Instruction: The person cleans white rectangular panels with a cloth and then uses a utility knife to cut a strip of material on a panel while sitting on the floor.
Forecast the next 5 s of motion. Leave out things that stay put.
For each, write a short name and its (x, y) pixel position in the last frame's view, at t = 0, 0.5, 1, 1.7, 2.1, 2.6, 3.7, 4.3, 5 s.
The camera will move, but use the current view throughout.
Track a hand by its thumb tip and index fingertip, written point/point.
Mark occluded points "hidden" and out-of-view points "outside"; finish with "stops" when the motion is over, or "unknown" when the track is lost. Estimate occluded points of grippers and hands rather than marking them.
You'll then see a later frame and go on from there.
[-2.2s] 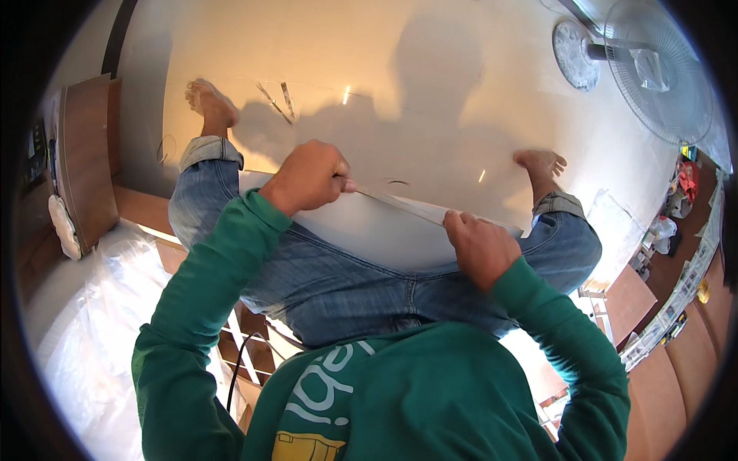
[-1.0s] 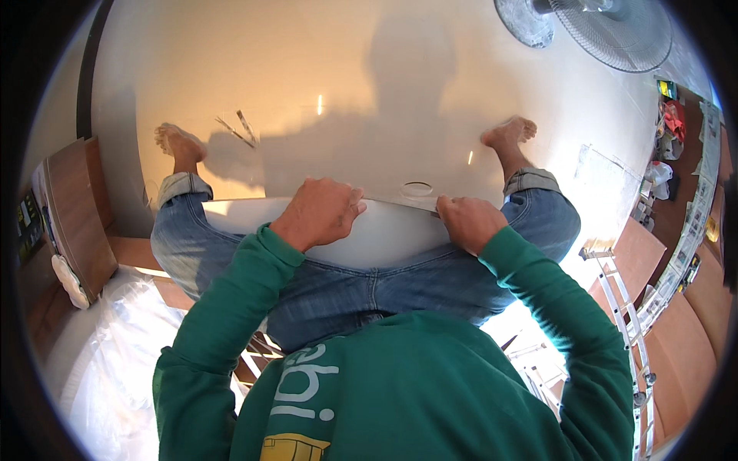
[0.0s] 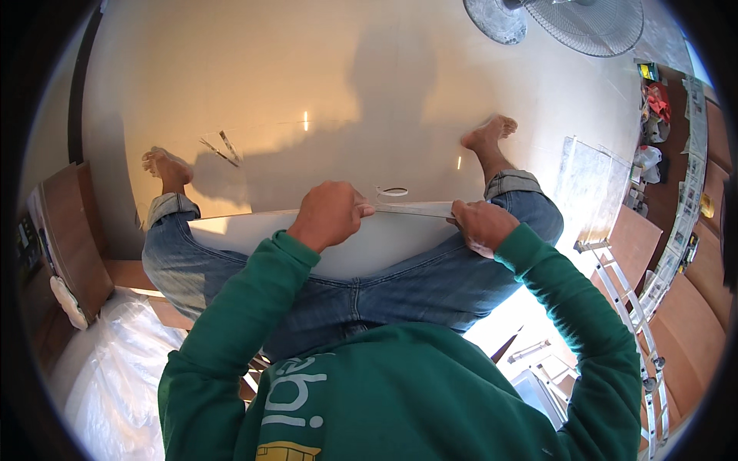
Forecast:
long flat metal blade: (406, 211) (414, 208) (415, 206) (436, 207) (437, 205) (448, 187) (523, 88) (414, 216) (329, 226)
left hand: (368, 210)/(359, 210) (369, 207)/(363, 202) (373, 211)/(369, 210) (395, 219)/(387, 215) (394, 218)/(383, 216) (398, 199)/(389, 182) (444, 213)/(454, 199) (248, 209)/(246, 188) (269, 216)/(271, 209)
right hand: (463, 221)/(465, 218) (455, 224)/(469, 223) (457, 217)/(467, 214) (475, 217)/(483, 213) (490, 217)/(489, 219) (491, 196)/(490, 196) (542, 169)/(542, 155) (457, 227)/(464, 226) (404, 251)/(410, 250)

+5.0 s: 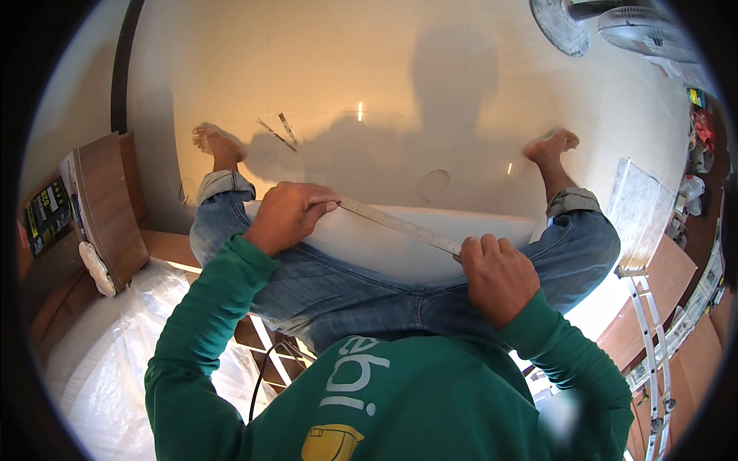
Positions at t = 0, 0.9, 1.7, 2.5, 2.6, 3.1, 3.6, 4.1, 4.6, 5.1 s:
long flat metal blade: (398, 225) (434, 221) (402, 228) (444, 222) (445, 219) (466, 214) (478, 227) (492, 222) (492, 213) (498, 149)
left hand: (332, 207)/(334, 199) (385, 223)/(387, 206) (346, 218)/(346, 205) (398, 216)/(388, 211) (398, 214)/(388, 210) (417, 212)/(406, 210) (435, 211)/(415, 218) (458, 213)/(433, 223) (455, 213)/(437, 218) (484, 164)/(492, 136)
right hand: (471, 260)/(477, 260) (491, 248)/(492, 243) (463, 257)/(468, 258) (501, 246)/(502, 243) (501, 245)/(503, 241) (518, 239)/(519, 237) (528, 243)/(529, 243) (539, 243)/(539, 239) (535, 237)/(537, 234) (535, 167)/(536, 166)

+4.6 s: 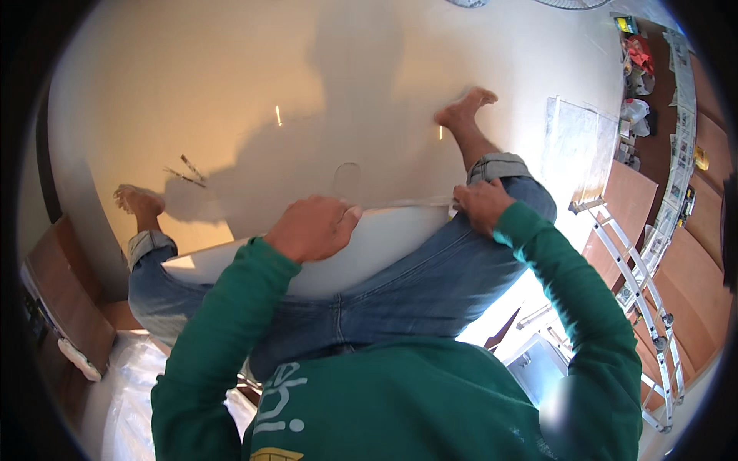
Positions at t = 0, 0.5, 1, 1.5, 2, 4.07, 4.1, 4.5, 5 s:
long flat metal blade: (404, 203) (382, 139) (286, 108) (271, 214) (267, 258) (237, 247) (237, 246) (214, 256) (216, 250)
left hand: (357, 217)/(345, 225) (369, 160)/(372, 128) (281, 107)/(288, 92) (212, 243)/(181, 212) (239, 287)/(214, 288) (193, 254)/(197, 262) (194, 253)/(197, 262) (169, 262)/(177, 274) (171, 252)/(177, 270)
right hand: (462, 212)/(464, 208) (431, 146)/(433, 144) (379, 100)/(392, 57) (356, 196)/(332, 185) (333, 249)/(331, 214) (289, 273)/(308, 223) (289, 274)/(308, 223) (273, 287)/(283, 229) (269, 280)/(283, 226)

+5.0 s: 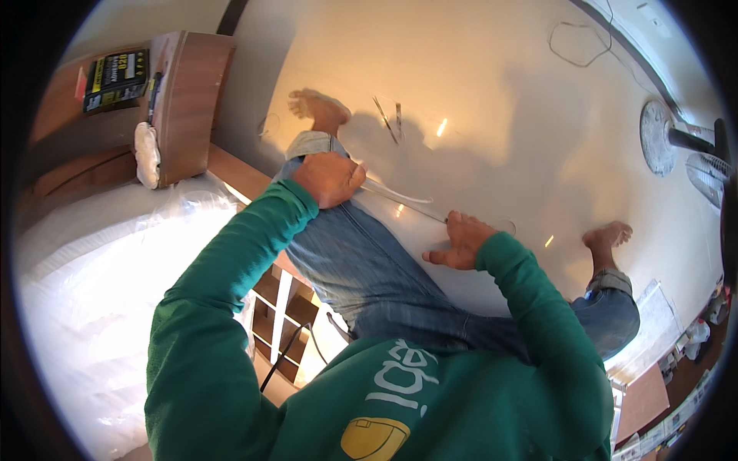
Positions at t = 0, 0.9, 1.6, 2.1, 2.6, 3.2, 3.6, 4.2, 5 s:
long flat metal blade: (401, 202) (387, 195) (374, 188) (381, 179) (612, 128) (580, 158) (557, 156) (526, 144) (478, 194)
left hand: (365, 169)/(346, 183) (346, 166)/(332, 179) (333, 160)/(320, 167) (349, 135)/(339, 139) (365, 195)/(370, 180) (464, 258)/(481, 239) (397, 218)/(419, 206) (448, 171)/(445, 152) (444, 182)/(460, 172)
right hand: (425, 259)/(457, 229) (425, 235)/(442, 219) (402, 219)/(425, 205) (406, 213)/(430, 209) (582, 185)/(589, 204) (576, 211)/(579, 222) (565, 212)/(572, 221) (531, 210)/(516, 231) (512, 249)/(521, 231)

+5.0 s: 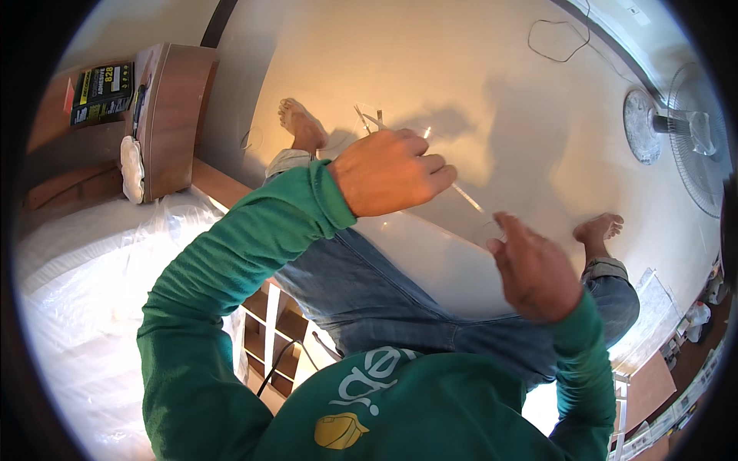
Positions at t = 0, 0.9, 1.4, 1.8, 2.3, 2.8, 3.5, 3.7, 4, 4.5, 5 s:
long flat metal blade: (459, 190) (397, 215) (407, 227) (421, 232) (433, 227) (525, 204) (568, 170) (580, 183) (624, 203) (644, 188) (636, 183)
left hand: (423, 181)/(439, 169) (357, 187)/(353, 186) (374, 195)/(348, 202) (392, 201)/(365, 211) (408, 208)/(384, 204) (430, 239)/(432, 218) (496, 279)/(521, 265) (490, 276)/(505, 258) (532, 296)/(543, 284) (533, 292)/(553, 289) (560, 294)/(560, 292)
right hand: (499, 244)/(508, 225) (455, 260)/(456, 252) (459, 269)/(463, 265) (465, 271)/(469, 265) (467, 255)/(466, 256) (533, 246)/(536, 242) (572, 213)/(568, 219) (585, 223)/(581, 229) (614, 240)/(607, 242) (628, 233)/(619, 236) (622, 228)/(617, 228)

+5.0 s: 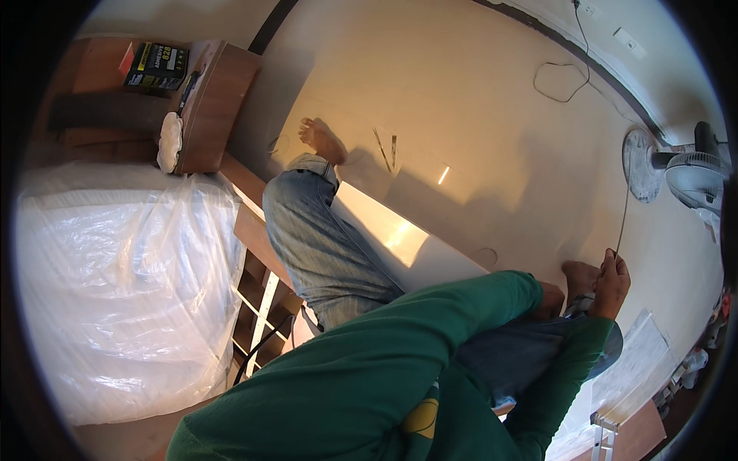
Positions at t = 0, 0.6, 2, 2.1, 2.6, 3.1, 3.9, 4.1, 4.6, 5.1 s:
long flat metal blade: (625, 210) (617, 201) (549, 150) (512, 152) (437, 200) (445, 217) (512, 285) (546, 244) (541, 188) (570, 229)
white rectangular panel: (421, 256) (421, 256) (445, 237) (447, 235) (419, 277) (418, 302) (424, 295) (431, 295) (435, 265) (439, 270)
left hand: (546, 320)/(547, 319) (514, 267)/(529, 257) (315, 279)/(312, 280) (315, 279)/(311, 282) (318, 304)/(321, 311) (338, 164)/(340, 173) (343, 133)/(346, 140) (332, 153)/(335, 158) (225, 190)/(229, 187) (445, 207)/(441, 196)
right hand: (610, 253)/(606, 255) (609, 240)/(604, 242) (533, 210)/(525, 222) (513, 211)/(509, 223) (428, 253)/(459, 260) (433, 269)/(462, 274) (491, 318)/(507, 327) (516, 282)/(528, 290) (523, 237)/(543, 245) (546, 283)/(557, 290)

